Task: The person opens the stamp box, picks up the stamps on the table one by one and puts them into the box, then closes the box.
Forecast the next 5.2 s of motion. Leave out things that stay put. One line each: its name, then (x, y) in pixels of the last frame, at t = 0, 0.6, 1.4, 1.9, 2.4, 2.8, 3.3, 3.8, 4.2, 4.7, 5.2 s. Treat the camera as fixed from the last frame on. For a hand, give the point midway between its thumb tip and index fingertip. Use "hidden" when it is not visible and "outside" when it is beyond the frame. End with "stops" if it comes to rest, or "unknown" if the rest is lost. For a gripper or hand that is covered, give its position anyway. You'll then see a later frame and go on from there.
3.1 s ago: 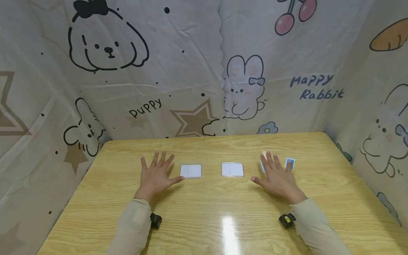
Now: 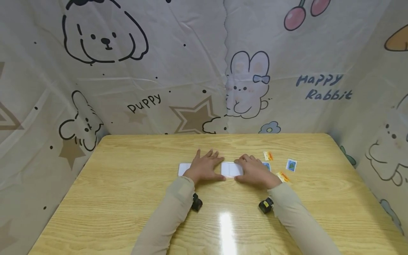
clear plastic box lid: (232, 169) (232, 169) (232, 173) (235, 186) (236, 198) (234, 203) stops
left hand: (224, 166) (224, 167) (225, 167) (224, 168) (224, 168) (224, 168) (224, 167) (214, 162) (198, 161) (188, 167) (184, 168)
right hand: (233, 168) (234, 168) (238, 172) (239, 184) (238, 195) (236, 199) (235, 199) (234, 186) (226, 182) (214, 178) (202, 172)

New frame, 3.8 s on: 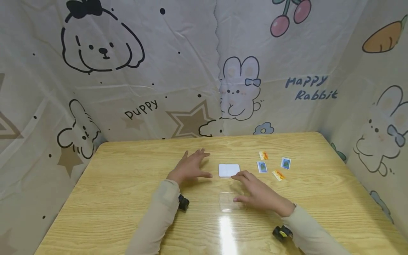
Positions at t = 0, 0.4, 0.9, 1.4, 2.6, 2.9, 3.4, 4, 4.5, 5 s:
clear plastic box lid: (185, 171) (185, 171) (185, 171) (185, 171) (186, 173) (186, 173) (187, 173) (187, 177) (186, 194) (185, 203)
left hand: (211, 164) (196, 163) (186, 169) (182, 170) stops
right hand: (231, 186) (224, 181) (212, 178) (200, 174) (192, 171) (192, 172) (192, 172) (193, 176) (192, 192) (192, 200)

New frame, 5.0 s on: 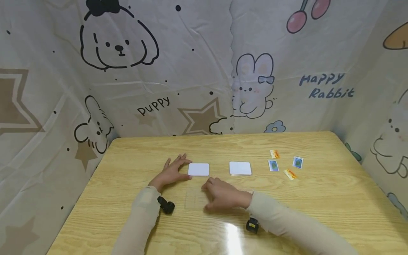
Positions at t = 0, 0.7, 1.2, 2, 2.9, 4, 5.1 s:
right hand: (203, 197) (202, 199) (206, 191) (242, 162) (279, 159) (287, 171) (286, 173)

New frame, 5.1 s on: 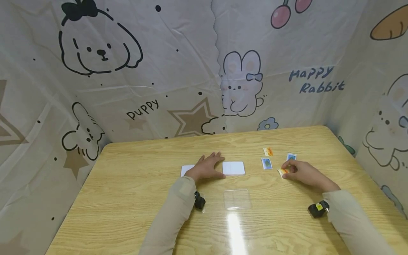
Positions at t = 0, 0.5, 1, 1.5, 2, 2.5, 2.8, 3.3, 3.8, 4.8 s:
orange and yellow stamp: (284, 172) (281, 170) (263, 166) (244, 166) (239, 167) stops
right hand: (279, 171) (275, 169) (259, 165) (243, 165) (236, 166) (236, 166) (237, 165) (245, 159) (258, 152) (265, 151)

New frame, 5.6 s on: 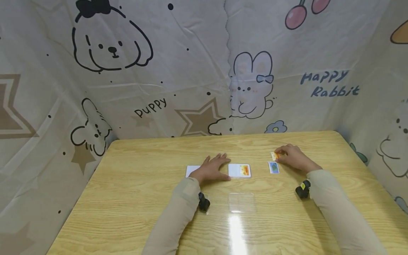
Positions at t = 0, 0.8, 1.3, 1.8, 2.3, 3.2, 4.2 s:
orange and yellow stamp: (276, 156) (277, 155) (265, 156) (245, 166) (237, 169) stops
right hand: (272, 156) (272, 155) (260, 156) (243, 165) (234, 169) (235, 168) (259, 160)

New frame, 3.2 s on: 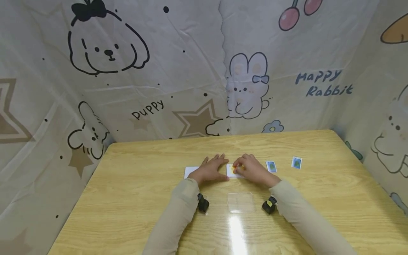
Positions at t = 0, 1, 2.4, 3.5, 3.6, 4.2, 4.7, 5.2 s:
blue and green stamp: (272, 166) (272, 166) (272, 166) (251, 161) (247, 160) (221, 164) (205, 167) (194, 171)
right hand: (233, 168) (257, 160) (269, 165) (249, 160) (245, 160) (220, 163) (206, 167) (194, 169)

